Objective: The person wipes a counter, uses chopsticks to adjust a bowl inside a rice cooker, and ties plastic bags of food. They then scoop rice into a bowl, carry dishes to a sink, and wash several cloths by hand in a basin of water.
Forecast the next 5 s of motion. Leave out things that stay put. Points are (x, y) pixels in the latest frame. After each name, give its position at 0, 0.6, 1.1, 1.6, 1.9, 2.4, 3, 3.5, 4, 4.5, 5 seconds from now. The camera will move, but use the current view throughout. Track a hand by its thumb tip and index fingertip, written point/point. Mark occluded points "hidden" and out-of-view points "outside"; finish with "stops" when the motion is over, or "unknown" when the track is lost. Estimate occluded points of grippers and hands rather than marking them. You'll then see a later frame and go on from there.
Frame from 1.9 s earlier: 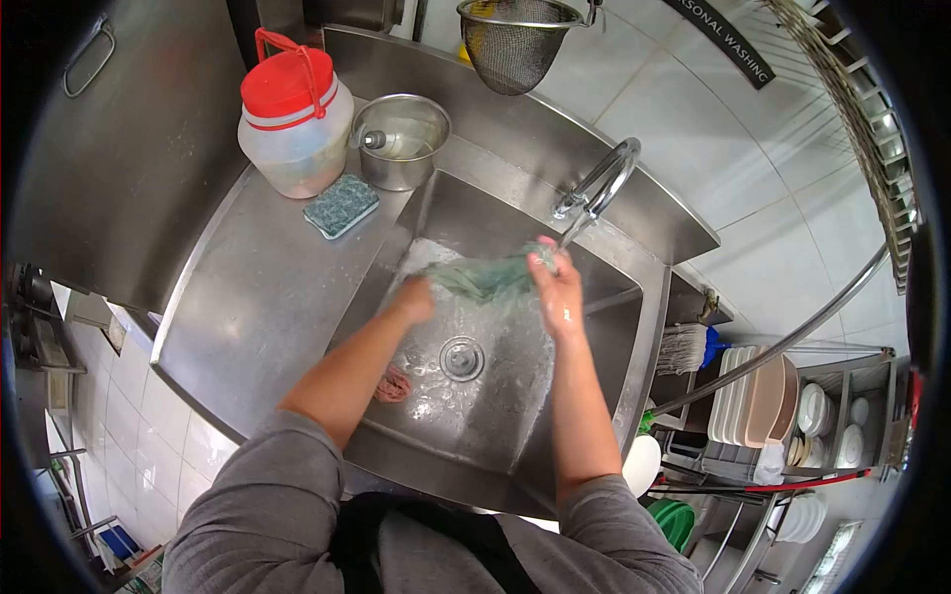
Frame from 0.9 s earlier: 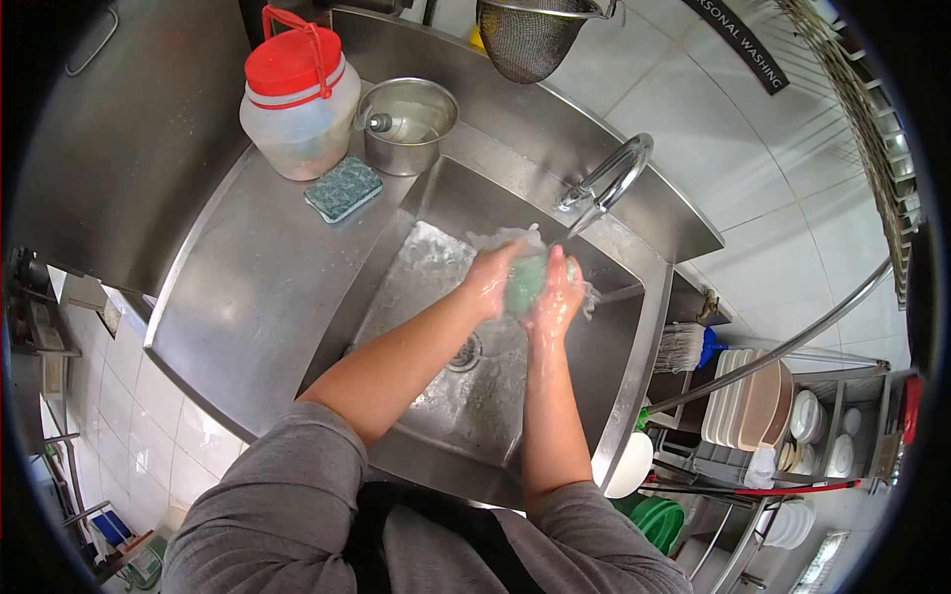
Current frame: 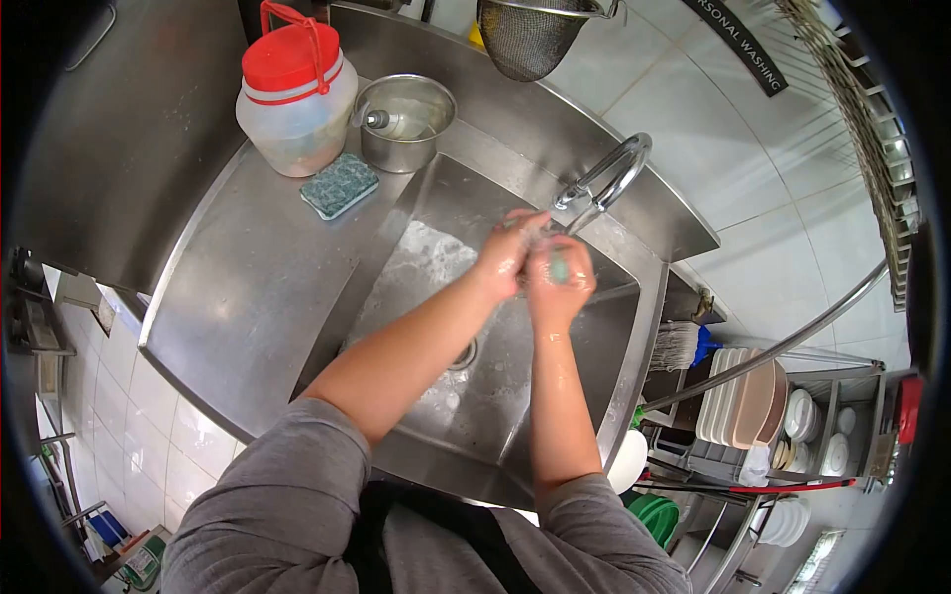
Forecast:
light green cloth: (556, 267) (533, 241) (545, 246) hidden hidden hidden (215, 361) stops
pink cloth: (382, 369) (382, 369) (382, 369) (382, 369) (382, 369) hidden hidden hidden (404, 326) (420, 328) (484, 293)
left hand: (550, 212)/(548, 216) (546, 231)/(538, 186) (543, 203)/(548, 205) (539, 362)/(543, 351) (495, 422)/(498, 417) (371, 390)/(379, 391) (362, 371)/(361, 368) (383, 380)/(387, 360) (390, 320)/(405, 301) (382, 306)/(408, 292) (476, 304)/(472, 297)
right hand: (524, 242)/(543, 252) (554, 230)/(533, 224) (527, 229)/(541, 224) (544, 257)/(522, 280) (447, 337)/(468, 364) (383, 334)/(381, 356) (374, 369)/(378, 366) (398, 371)/(401, 365) (462, 325)/(468, 323) (454, 296)/(444, 298) (505, 275)/(509, 270)

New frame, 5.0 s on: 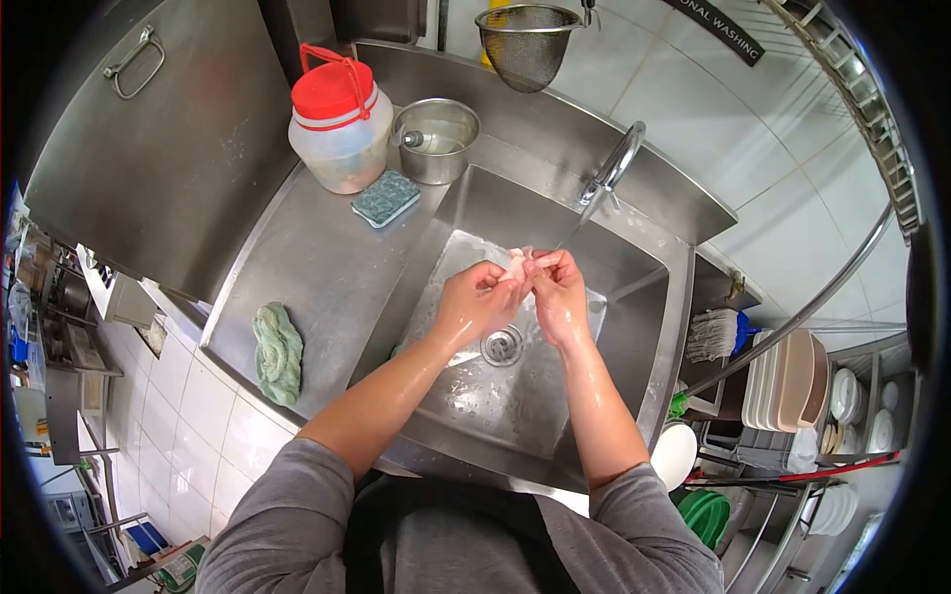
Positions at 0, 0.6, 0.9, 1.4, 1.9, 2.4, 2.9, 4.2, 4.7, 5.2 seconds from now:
pink cloth: (516, 269) (514, 295) (544, 294) (539, 264) (537, 296) (501, 291) (530, 294) (540, 255) (531, 266) (535, 292)
left hand: (511, 282)/(508, 277) (506, 282)/(500, 296) (551, 254)/(560, 275) (533, 222)/(551, 226) (532, 263)/(550, 277) (504, 250)/(513, 264) (524, 266)/(541, 278) (537, 237)/(546, 241) (540, 235)/(545, 248) (533, 243)/(545, 259)
right hand: (534, 255)/(536, 251) (564, 256)/(553, 261) (545, 219)/(550, 252) (542, 262)/(534, 264) (537, 245)/(540, 262) (529, 243)/(533, 266) (539, 244)/(546, 264) (536, 238)/(541, 254) (547, 248)/(551, 264) (547, 229)/(540, 251)

